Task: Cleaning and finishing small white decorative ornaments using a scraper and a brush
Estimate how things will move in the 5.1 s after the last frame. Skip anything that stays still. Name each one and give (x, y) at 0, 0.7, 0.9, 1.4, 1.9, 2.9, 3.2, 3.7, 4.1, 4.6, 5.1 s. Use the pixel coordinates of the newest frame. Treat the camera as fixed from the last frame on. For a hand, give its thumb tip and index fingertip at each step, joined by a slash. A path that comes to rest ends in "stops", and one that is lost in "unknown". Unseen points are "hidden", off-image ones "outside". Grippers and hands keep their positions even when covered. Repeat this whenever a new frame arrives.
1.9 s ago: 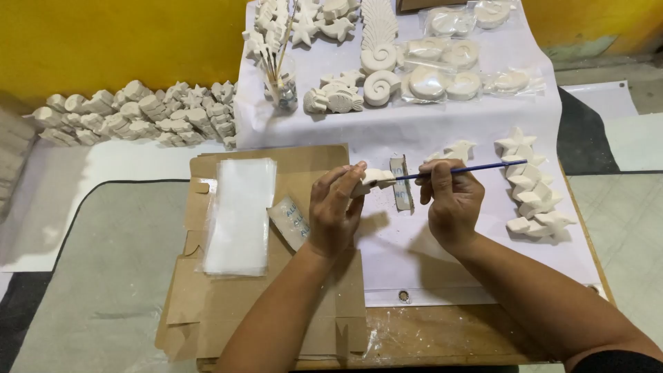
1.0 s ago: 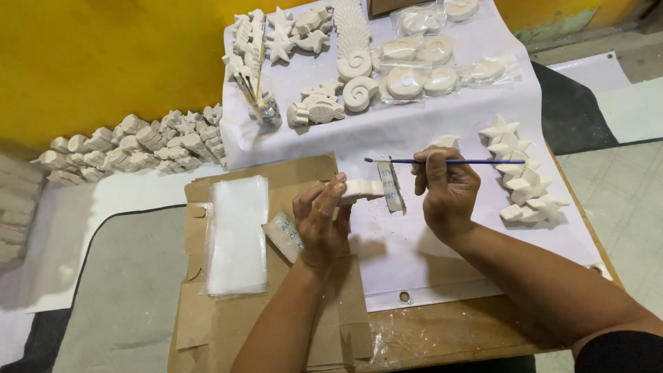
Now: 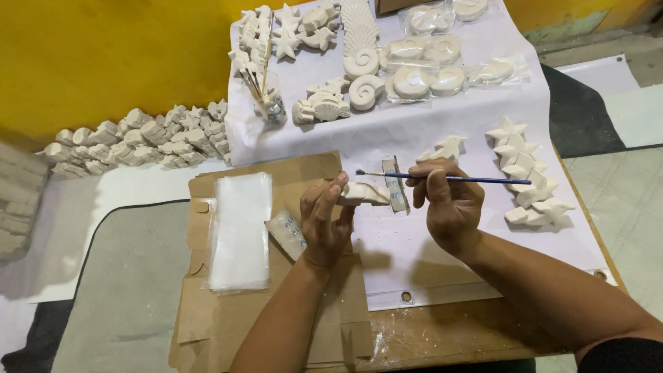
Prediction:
blue-handled paintbrush: (445, 178) (440, 174) (443, 166) (443, 165) (424, 152) (344, 229) stops
white plaster dolphin: (362, 194) (372, 202) (372, 200) (371, 200) (299, 169) (339, 180) (352, 181) (359, 190) (410, 184) (483, 154) (536, 237)
left hand: (362, 195)/(343, 186) (368, 200)/(352, 186) (369, 201)/(351, 187) (369, 201)/(348, 186) (299, 174)/(297, 165) (357, 193)/(345, 178) (327, 180)/(347, 194) (331, 180)/(345, 192) (360, 197)/(357, 188) (370, 199)/(359, 188) (374, 200)/(364, 188)
right hand: (440, 169)/(410, 177) (430, 167)/(405, 180) (434, 158)/(410, 168) (431, 155)/(410, 162) (412, 151)/(402, 149) (351, 218)/(355, 178) (366, 196)/(368, 176) (361, 211)/(362, 172) (417, 202)/(420, 167) (492, 174)/(495, 138) (545, 250)/(548, 220)

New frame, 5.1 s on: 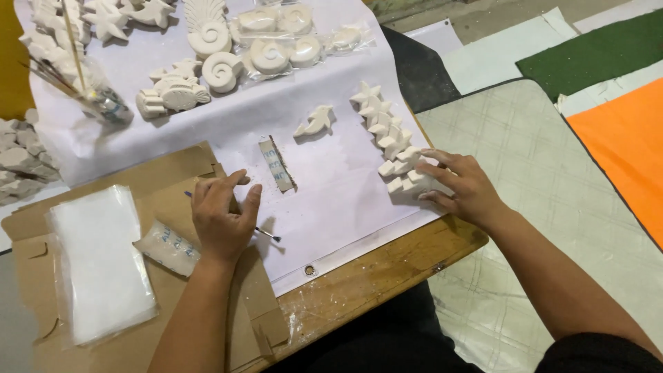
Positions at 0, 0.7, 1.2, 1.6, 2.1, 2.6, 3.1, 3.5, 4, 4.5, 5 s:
blue-handled paintbrush: (236, 219) (236, 219) (236, 219) (236, 219) (236, 219) (212, 208) (236, 212) stops
white plaster dolphin: (315, 122) (315, 122) (310, 129) (237, 141) (173, 180) (121, 175) (135, 171) (149, 175) (199, 175) (207, 170) (212, 175)
narrow folded sandpaper scraper: (277, 164) (277, 164) (277, 164) (277, 164) (277, 164) (277, 164) (277, 164) (264, 155) (257, 160) (250, 165) (242, 158)
left hand: (259, 185)/(246, 175) (257, 189)/(244, 178) (241, 191)/(230, 180) (172, 187)/(197, 163) (153, 178)/(183, 163) (99, 182)/(114, 156) (117, 180)/(128, 156) (128, 177)/(147, 157) (183, 179)/(201, 152) (173, 172)/(209, 152) (183, 172)/(215, 151)
right hand: (418, 193)/(415, 166) (414, 199)/(415, 155) (322, 146)/(306, 115) (244, 150)/(232, 129) (180, 171)/(182, 168) (222, 213)/(229, 203) (226, 199)/(231, 187) (252, 168)/(261, 142) (262, 157)/(248, 143) (248, 175)/(238, 169) (243, 167)/(233, 161)

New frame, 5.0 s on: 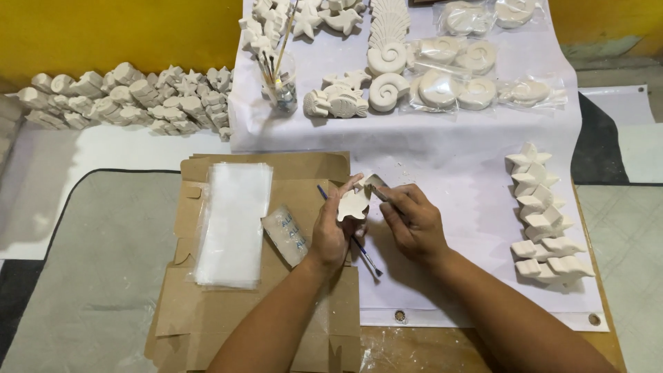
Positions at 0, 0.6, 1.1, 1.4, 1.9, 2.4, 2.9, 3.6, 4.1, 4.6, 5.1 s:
white plaster dolphin: (354, 201) (361, 208) (364, 208) (366, 210) (368, 211) (369, 208) (366, 208) (374, 197) (370, 197) stops
narrow folded sandpaper scraper: (384, 193) (380, 203) (383, 199) (382, 209) (392, 198) (391, 198) (379, 200) (364, 218) (366, 216) (376, 210) (374, 211)
left hand: (331, 189)/(359, 174) (341, 197)/(369, 179) (343, 197)/(368, 181) (349, 201)/(375, 183) (347, 200)/(374, 181) (345, 199)/(372, 181) (347, 197)/(372, 177) (347, 195)/(373, 177) (346, 198)/(368, 173) (339, 197)/(358, 173) (335, 197)/(354, 174)
right hand: (384, 204)/(376, 194) (380, 214)/(374, 206) (383, 210)/(378, 204) (381, 218)/(375, 210) (389, 206)/(385, 196) (392, 201)/(389, 190) (385, 211)/(383, 203) (374, 230)/(368, 217) (373, 229)/(367, 216) (383, 219)/(377, 210) (380, 222)/(376, 213)

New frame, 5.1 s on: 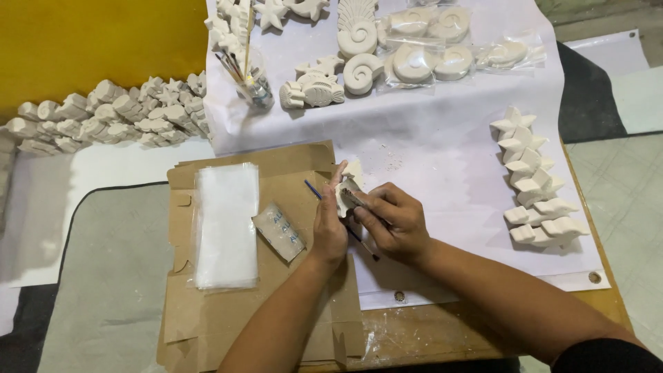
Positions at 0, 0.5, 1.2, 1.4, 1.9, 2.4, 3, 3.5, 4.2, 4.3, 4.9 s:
white plaster dolphin: (349, 184) (347, 183) (351, 184) (351, 184) (348, 188) (350, 183) (351, 187) (349, 190) (352, 196) stops
narrow folded sandpaper scraper: (358, 198) (356, 198) (349, 217) (362, 197) (360, 199) (352, 207) (356, 198) (352, 201) (376, 181) (374, 182) (373, 188)
left hand: (315, 189)/(334, 164) (322, 191)/(341, 162) (318, 190)/(335, 163) (322, 190)/(339, 162) (322, 193)/(336, 162) (320, 190)/(336, 163) (323, 188)/(347, 162) (321, 190)/(349, 164) (328, 190)/(355, 167) stops
right hand: (359, 209)/(353, 200) (356, 207)/(348, 200) (349, 228)/(345, 221) (363, 207)/(356, 201) (360, 206)/(354, 200) (353, 219)/(350, 212) (362, 202)/(356, 194) (358, 209)/(352, 201) (374, 183)/(369, 181) (374, 183)/(369, 181) (371, 193)/(368, 191)

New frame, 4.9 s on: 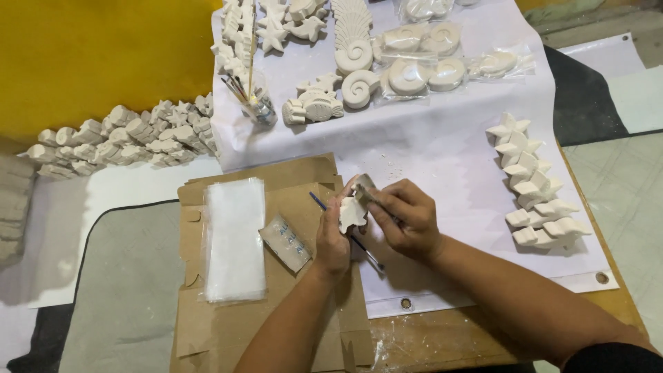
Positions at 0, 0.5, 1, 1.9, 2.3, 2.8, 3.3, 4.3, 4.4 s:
white plaster dolphin: (352, 207) (354, 204) (352, 200) (346, 191) (346, 194) (349, 193) (353, 194) (359, 205) (358, 204)
narrow folded sandpaper scraper: (371, 196) (388, 181) (362, 206) (355, 206) (348, 227) (349, 223) (352, 224) (381, 178) (395, 166)
left hand: (329, 203)/(354, 179) (330, 201)/(356, 177) (330, 200)/(355, 176) (321, 198)/(343, 172) (318, 203)/(342, 179) (317, 199)/(338, 174) (322, 202)/(335, 175) (332, 202)/(361, 179) (331, 201)/(363, 181)
right hand: (369, 201)/(367, 199) (383, 188)/(380, 183) (364, 212)/(357, 205) (366, 215)/(356, 210) (356, 237)/(346, 231) (356, 236)/(346, 229) (356, 237)/(348, 228) (379, 190)/(377, 189) (394, 174)/(390, 171)

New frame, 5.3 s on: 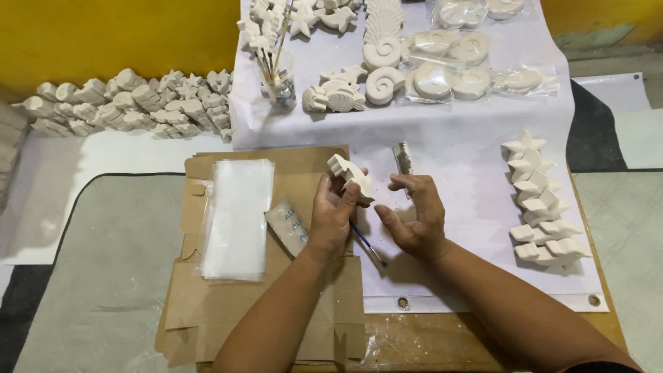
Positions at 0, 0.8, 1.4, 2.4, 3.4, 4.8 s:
blue-handled paintbrush: (354, 229) (354, 229) (354, 229) (375, 200) (437, 224) (455, 201)
white plaster dolphin: (351, 177) (367, 185) (373, 196) (319, 167) (349, 175) (365, 182)
left hand: (357, 184)/(349, 166) (380, 204)/(363, 170) (386, 216)/(369, 180) (316, 172)/(318, 158) (344, 177)/(349, 171) (360, 184)/(362, 164)
right hand: (374, 207)/(390, 179) (404, 182)/(397, 170) (397, 181)/(387, 186) (383, 199)/(389, 216) (386, 203)/(390, 207) (405, 181)/(406, 185)

